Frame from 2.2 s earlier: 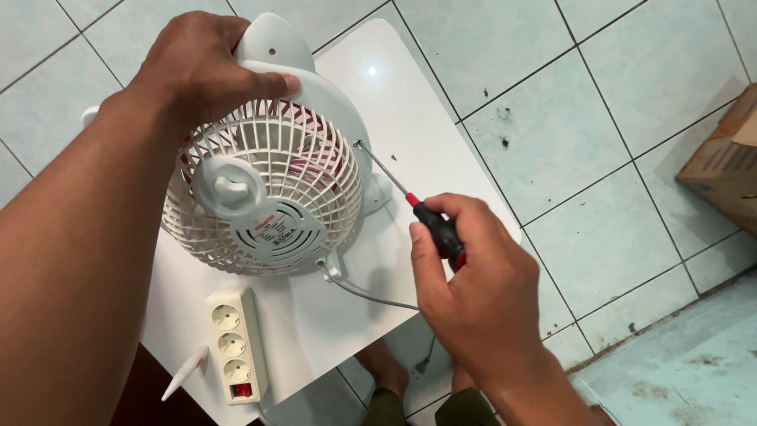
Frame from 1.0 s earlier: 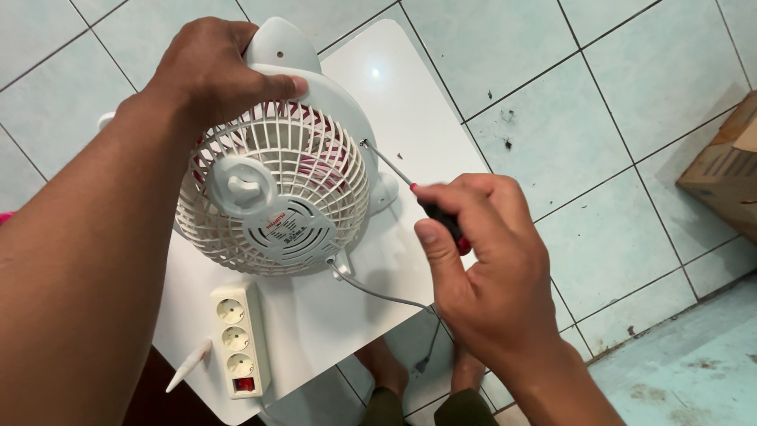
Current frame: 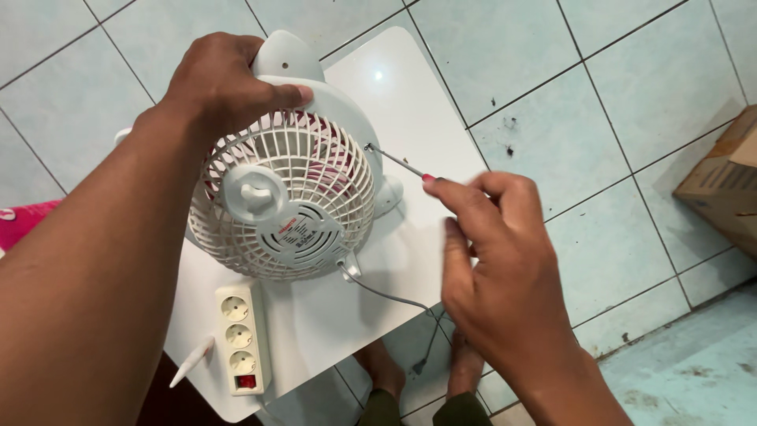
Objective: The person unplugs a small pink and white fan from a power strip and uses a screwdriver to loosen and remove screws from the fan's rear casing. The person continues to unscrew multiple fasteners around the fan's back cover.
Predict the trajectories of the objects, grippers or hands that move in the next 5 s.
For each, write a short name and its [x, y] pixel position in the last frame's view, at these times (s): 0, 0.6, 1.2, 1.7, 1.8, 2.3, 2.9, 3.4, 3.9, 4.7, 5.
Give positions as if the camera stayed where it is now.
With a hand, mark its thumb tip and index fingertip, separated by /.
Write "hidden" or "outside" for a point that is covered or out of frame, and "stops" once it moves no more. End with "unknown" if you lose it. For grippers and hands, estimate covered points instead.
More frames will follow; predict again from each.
red and black screwdriver: [427, 179] [431, 192] [431, 198] [419, 197] [420, 194] [427, 202] [430, 201] [427, 205] [424, 209] [417, 204] [426, 201]
right hand: [448, 217]/[437, 182] [455, 209]/[467, 197] [445, 211]/[441, 213] [423, 212]/[428, 206] [427, 216]/[427, 199] [431, 222]/[454, 214] [435, 223]/[456, 210] [439, 221]/[423, 203] [438, 223]/[434, 234] [422, 222]/[435, 228] [427, 214]/[448, 219]

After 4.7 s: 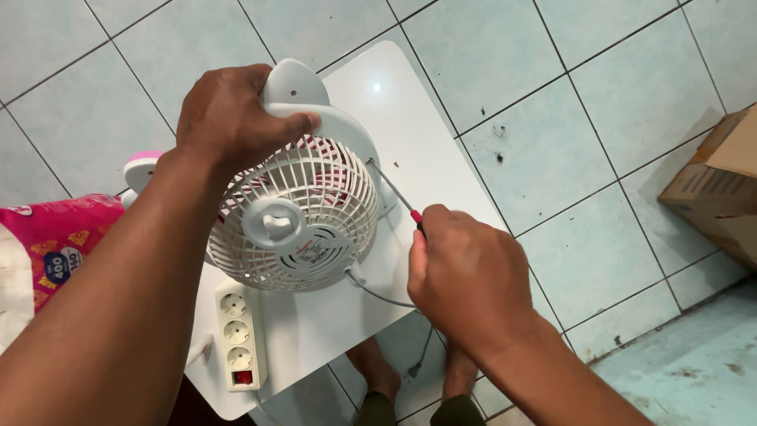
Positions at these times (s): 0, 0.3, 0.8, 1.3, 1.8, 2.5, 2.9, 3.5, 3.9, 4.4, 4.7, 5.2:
small pink and white fan: [296, 204] [297, 204] [303, 207] [302, 205] [304, 205] [305, 206] [298, 207] [318, 228] [323, 231] [312, 229] [312, 229] [317, 234]
red and black screwdriver: [416, 217] [425, 213] [427, 218] [430, 223] [439, 221] [442, 219] [434, 195] [414, 164] [407, 158] [405, 164] [404, 162] [382, 152]
left hand: [309, 123]/[286, 99] [311, 124]/[288, 99] [320, 126]/[297, 98] [321, 125]/[299, 94] [320, 125]/[297, 97] [322, 128]/[298, 99] [314, 129]/[291, 106] [316, 150]/[306, 150] [321, 154]/[298, 143] [393, 178]/[401, 154] [390, 173]/[392, 161] [346, 158]/[364, 129]
right hand: [421, 234]/[434, 240] [426, 226]/[446, 230] [437, 233]/[424, 220] [431, 243]/[420, 214] [443, 228]/[442, 224] [444, 235]/[452, 236] [441, 212]/[447, 199] [427, 179]/[429, 161] [423, 176]/[418, 148] [413, 180]/[423, 144] [402, 174]/[402, 139] [394, 160]/[396, 129]

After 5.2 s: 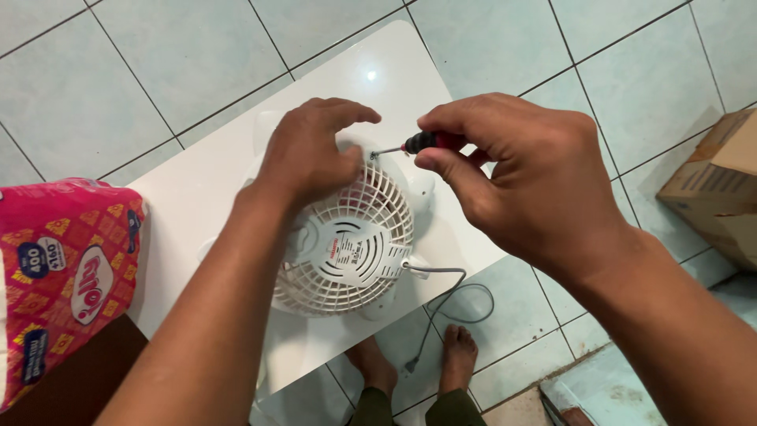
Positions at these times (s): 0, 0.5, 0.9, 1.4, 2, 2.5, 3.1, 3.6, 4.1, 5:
small pink and white fan: [334, 232] [337, 235] [333, 239] [336, 239] [337, 241] [337, 241] [336, 240] [343, 252] [349, 245] [376, 275]
red and black screwdriver: [412, 146] [412, 144] [413, 146] [414, 160] [426, 157] [430, 161] [451, 179] [468, 200] [491, 203] [472, 267]
left hand: [354, 147]/[374, 117] [355, 154]/[367, 142] [359, 157]/[363, 144] [359, 159]/[362, 150] [358, 160]/[362, 154] [359, 160]/[363, 153] [358, 160]/[361, 155] [366, 167]/[339, 170] [377, 162]/[351, 154] [390, 194]/[383, 185]
right hand: [424, 154]/[430, 121] [428, 144]/[435, 112] [434, 150]/[437, 119] [443, 178]/[429, 145] [448, 158]/[452, 148] [445, 170]/[431, 130] [474, 195]/[464, 184] [485, 217]/[488, 197] [506, 220]/[508, 207] [488, 268]/[464, 262]

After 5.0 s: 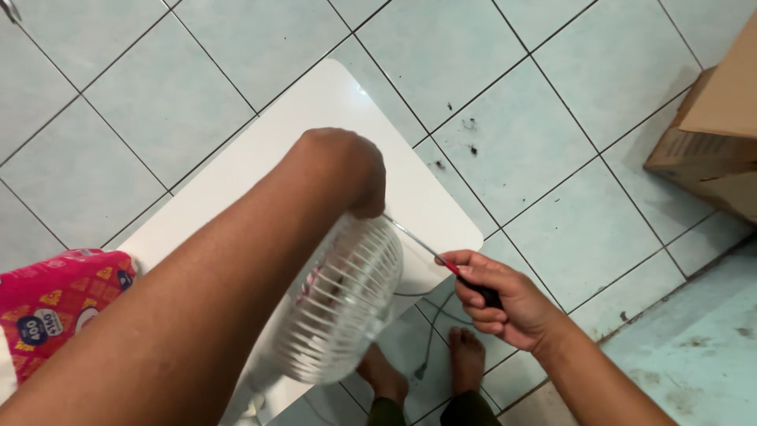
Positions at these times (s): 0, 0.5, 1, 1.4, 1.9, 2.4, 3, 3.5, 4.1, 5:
small pink and white fan: [331, 290] [328, 291] [335, 287] [321, 258] [279, 230] [281, 230] [281, 232] [281, 231] stops
red and black screwdriver: [451, 266] [436, 268] [433, 269] [433, 266] [411, 253] [420, 245] [412, 251] [416, 253] [427, 244] [425, 237]
left hand: [353, 210]/[349, 201] [349, 213]/[347, 201] [394, 208]/[340, 136] [326, 266]/[289, 216] [319, 156]/[267, 144] [317, 154]/[268, 139] [315, 153]/[259, 141] [316, 152]/[256, 138] [314, 153]/[252, 141] [316, 148]/[261, 136]
right hand: [465, 266]/[444, 262] [447, 268]/[426, 261] [446, 272]/[426, 263] [442, 274]/[424, 266] [431, 258]/[402, 242] [426, 246]/[411, 237] [421, 257]/[407, 245] [423, 261]/[410, 243] [429, 256]/[430, 252] [428, 244]/[428, 258]

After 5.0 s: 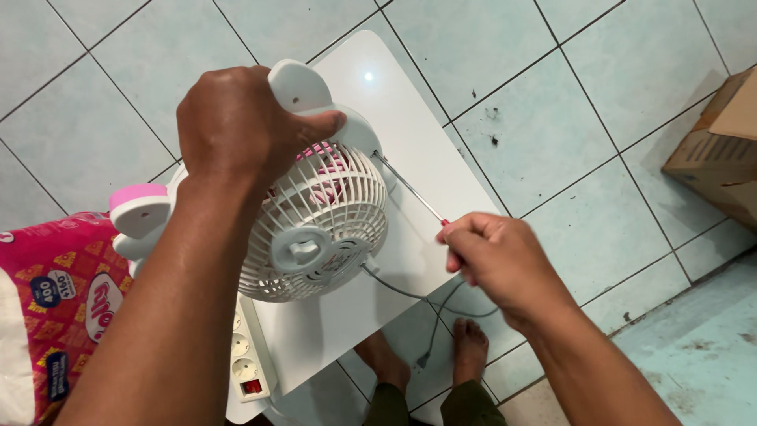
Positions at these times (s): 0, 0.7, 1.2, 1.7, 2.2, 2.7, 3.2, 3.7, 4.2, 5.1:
right hand: [448, 232]/[447, 246] [451, 236]/[460, 241] [453, 224]/[465, 239] [451, 238]/[440, 226] [514, 231]/[480, 236] [491, 228]/[481, 228] [489, 232]/[483, 215] [465, 242]/[477, 220] [460, 247]/[450, 246] [483, 230]/[474, 252]

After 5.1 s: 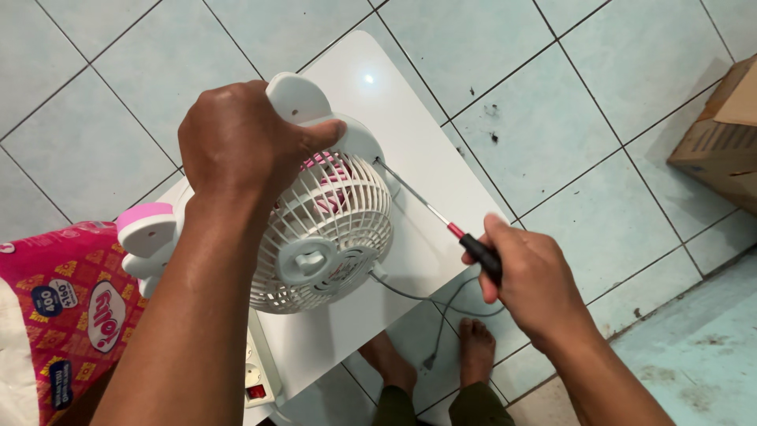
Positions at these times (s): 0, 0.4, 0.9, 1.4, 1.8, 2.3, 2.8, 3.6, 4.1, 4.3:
small pink and white fan: [310, 217] [309, 215] [308, 217] [309, 218] [307, 215] [313, 218] [310, 218] [307, 216] [298, 222] [305, 235]
red and black screwdriver: [455, 231] [465, 214] [457, 220] [455, 226] [460, 233] [454, 226] [448, 234] [452, 226] [492, 258] [481, 272]
left hand: [339, 130]/[277, 122] [336, 129]/[279, 121] [333, 132]/[275, 121] [334, 133]/[274, 124] [333, 132]/[276, 121] [337, 133]/[279, 122] [335, 132]/[278, 125] [329, 130]/[274, 123] [312, 141]/[279, 140] [311, 152]/[277, 156]
right hand: [485, 227]/[476, 249] [485, 218]/[491, 207] [478, 231]/[487, 209] [460, 247]/[463, 229] [464, 253]/[466, 237] [461, 239]/[462, 243] [467, 236]/[445, 254] [472, 254]/[459, 231] [511, 281]/[511, 264] [497, 294]/[501, 274]

